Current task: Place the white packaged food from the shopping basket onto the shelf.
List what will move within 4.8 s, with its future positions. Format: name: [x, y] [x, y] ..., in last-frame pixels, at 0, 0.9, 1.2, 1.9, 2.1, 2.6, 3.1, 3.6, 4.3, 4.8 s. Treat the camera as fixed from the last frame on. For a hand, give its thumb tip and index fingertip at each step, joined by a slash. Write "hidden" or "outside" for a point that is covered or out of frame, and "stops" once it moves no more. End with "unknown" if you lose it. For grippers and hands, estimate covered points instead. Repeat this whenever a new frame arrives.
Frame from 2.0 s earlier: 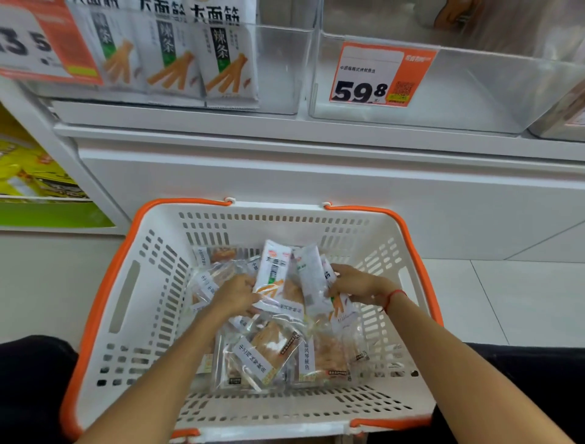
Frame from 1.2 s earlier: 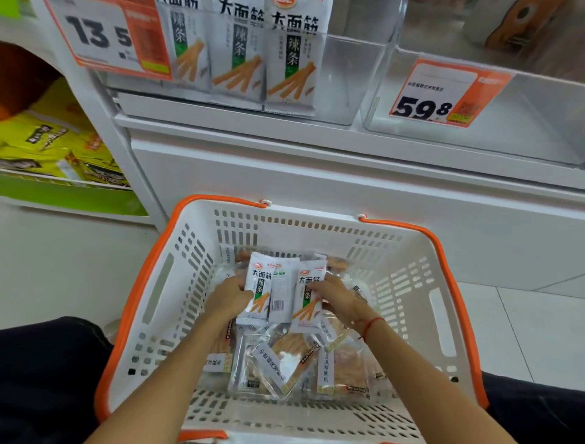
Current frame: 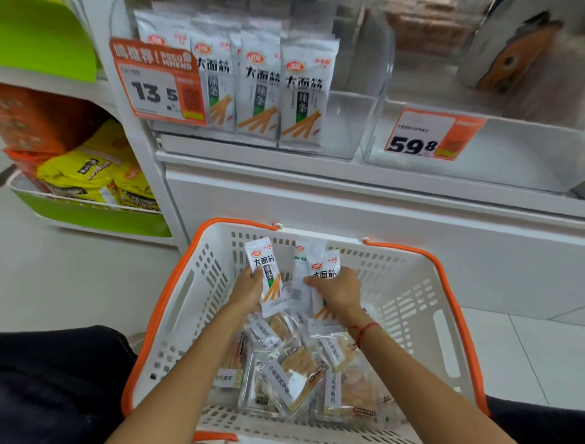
white snack packet: [266, 276] [289, 239] [266, 216] [185, 119] [154, 106] [150, 105] [151, 88] outside outside outside
white snack packet: [303, 273] [268, 223] [242, 199] [149, 101] [109, 83] [99, 75] [100, 44] outside [152, 29] [149, 36]
white snack packet: [324, 288] [331, 259] [317, 221] outside outside [205, 35] hidden hidden hidden hidden
left hand: [260, 267]/[265, 268] [286, 229]/[300, 233] [254, 184]/[263, 198] [166, 81]/[184, 95] [122, 62]/[147, 78] [113, 62]/[137, 73] [116, 32]/[143, 45] outside [156, 11]/[159, 2] [140, 4]/outside
right hand: [305, 279]/[312, 279] [303, 253]/[321, 259] [311, 194]/[292, 200] outside outside [200, 51]/[215, 40] outside outside outside outside

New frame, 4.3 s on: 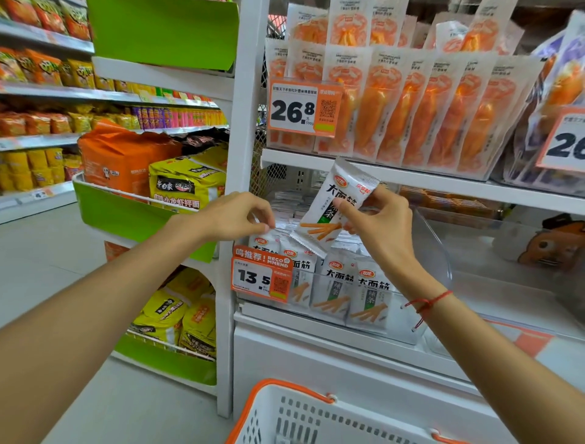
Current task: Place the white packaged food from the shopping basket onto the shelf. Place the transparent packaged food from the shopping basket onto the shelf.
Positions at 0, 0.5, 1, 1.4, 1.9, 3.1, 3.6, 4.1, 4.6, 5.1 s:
white snack packet: [334, 209] [345, 190] [368, 216] [316, 196] [264, 231] [262, 242] [257, 246] [259, 238] hidden hidden
left hand: [271, 231]/[275, 227] [262, 226]/[269, 219] [304, 239]/[302, 240] [279, 241]/[275, 231] [242, 209]/[256, 205] [253, 217]/[265, 220] [254, 236]/[253, 233] [256, 237]/[262, 220] [321, 303]/[328, 305] outside
right hand: [338, 197]/[341, 192] [358, 184]/[357, 181] [378, 208]/[376, 206] [334, 190]/[332, 201] [271, 230]/[284, 235] [279, 232]/[274, 230] [265, 240]/[263, 226] [271, 237]/[270, 225] [365, 321]/[351, 319] outside

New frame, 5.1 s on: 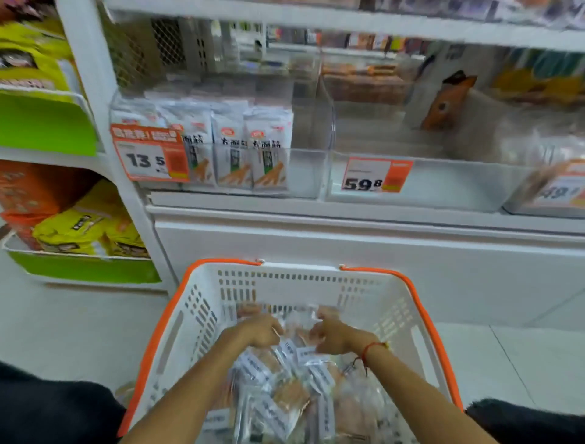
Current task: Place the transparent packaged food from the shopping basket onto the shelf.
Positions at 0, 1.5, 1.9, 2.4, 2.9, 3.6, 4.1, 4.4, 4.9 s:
transparent snack packet: hidden [305, 336] [313, 325] [267, 323] [257, 331] [238, 323] [242, 326] [264, 331] [283, 319]
transparent snack packet: hidden [336, 369] [336, 369] [328, 363] [313, 327] [288, 339] [294, 343] stops
transparent snack packet: hidden hidden hidden hidden hidden hidden [319, 353] [322, 334] [306, 324]
left hand: [278, 337]/[280, 333] [296, 334]/[303, 331] [302, 327]/[299, 317] [259, 324]/[254, 311] [244, 329]/[248, 324] [238, 314]/[231, 319] [242, 319]/[238, 322] [267, 322]/[250, 314] [291, 309]/[300, 315]
right hand: [317, 345]/[309, 334] [310, 330]/[319, 309] [330, 319]/[322, 317] [334, 360]/[342, 352] [322, 310]/[316, 311] [292, 362]/[306, 332] [311, 353]/[325, 341] [325, 331]/[316, 326] [304, 322]/[319, 306]

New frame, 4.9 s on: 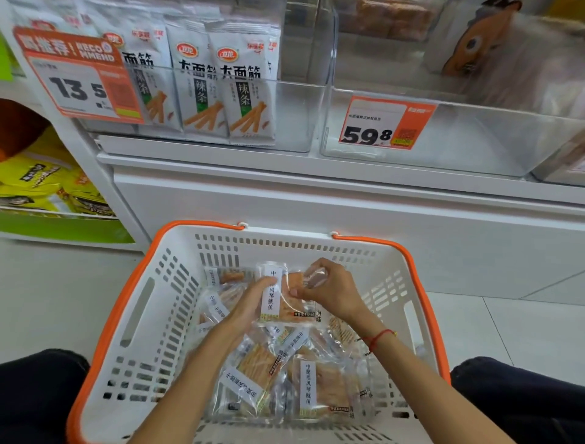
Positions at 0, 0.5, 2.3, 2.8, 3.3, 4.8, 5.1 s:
transparent snack packet: [265, 288] [290, 236] [353, 58] [355, 57] [357, 57] hidden hidden
transparent snack packet: [291, 296] [303, 241] [357, 62] [359, 61] [360, 60] [363, 54] [363, 54]
left hand: [275, 278]/[284, 285] [291, 222]/[259, 210] unknown
right hand: [288, 293]/[306, 277] [314, 240]/[312, 237] [395, 50]/[392, 51] unknown

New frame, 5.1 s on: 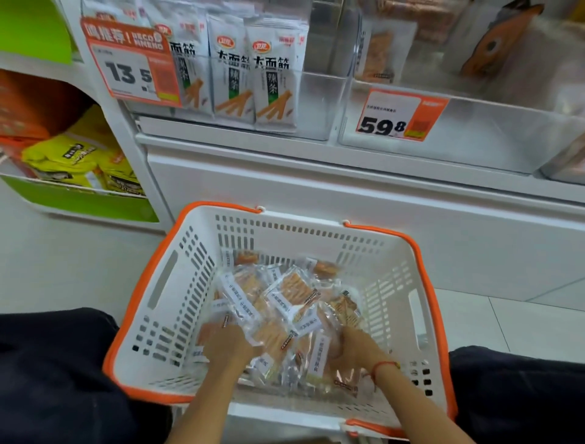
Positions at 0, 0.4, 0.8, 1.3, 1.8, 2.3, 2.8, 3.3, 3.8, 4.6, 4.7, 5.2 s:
transparent snack packet: [269, 348] [265, 318] [270, 291] [269, 309] [268, 300] [242, 270] [258, 277] [287, 274] [323, 194] [438, 30] [418, 47] [379, 67]
transparent snack packet: [331, 360] [313, 317] [311, 288] [296, 310] [283, 299] [252, 262] [271, 273] [292, 271] [330, 193] [444, 29] [422, 48] [383, 67]
transparent snack packet: hidden [309, 351] [309, 351] [309, 351] [309, 351] [307, 342] [318, 291] [302, 271] [354, 189] [476, 3] [445, 31] [393, 60]
left hand: [266, 345]/[238, 347] [244, 299]/[249, 300] [259, 272]/[266, 276] [267, 285]/[280, 291] [276, 286]/[269, 285] [240, 265]/[240, 263] [262, 273]/[258, 262] [286, 266]/[288, 258] [313, 193]/[287, 154] [425, 20]/outside [405, 26]/outside [375, 30]/[381, 24]
right hand: [332, 365]/[338, 342] [327, 309]/[325, 316] [325, 287]/[318, 276] [303, 302]/[307, 281] [306, 278]/[315, 266] [324, 343]/[328, 339] [327, 263]/[311, 256] [315, 245]/[319, 228] [356, 210]/[352, 186] [449, 58]/[466, 15] [425, 65]/[446, 29] [378, 77]/[403, 67]

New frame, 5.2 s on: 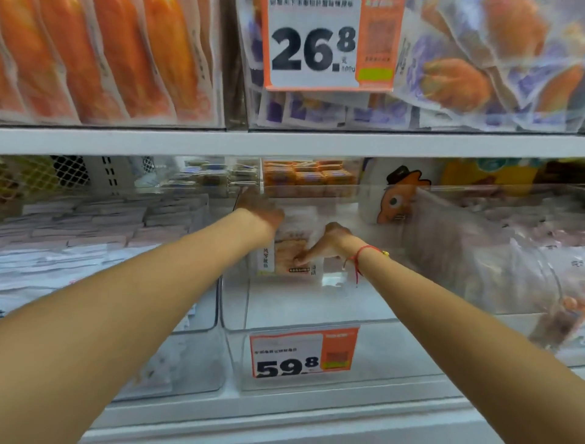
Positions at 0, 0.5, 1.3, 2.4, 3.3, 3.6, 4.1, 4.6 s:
left hand: [268, 227]/[276, 217] [260, 266]/[280, 258] [268, 269]/[270, 254] outside outside outside outside outside
right hand: [289, 261]/[316, 240] [302, 248]/[344, 214] [322, 283]/[299, 258] outside outside outside outside outside

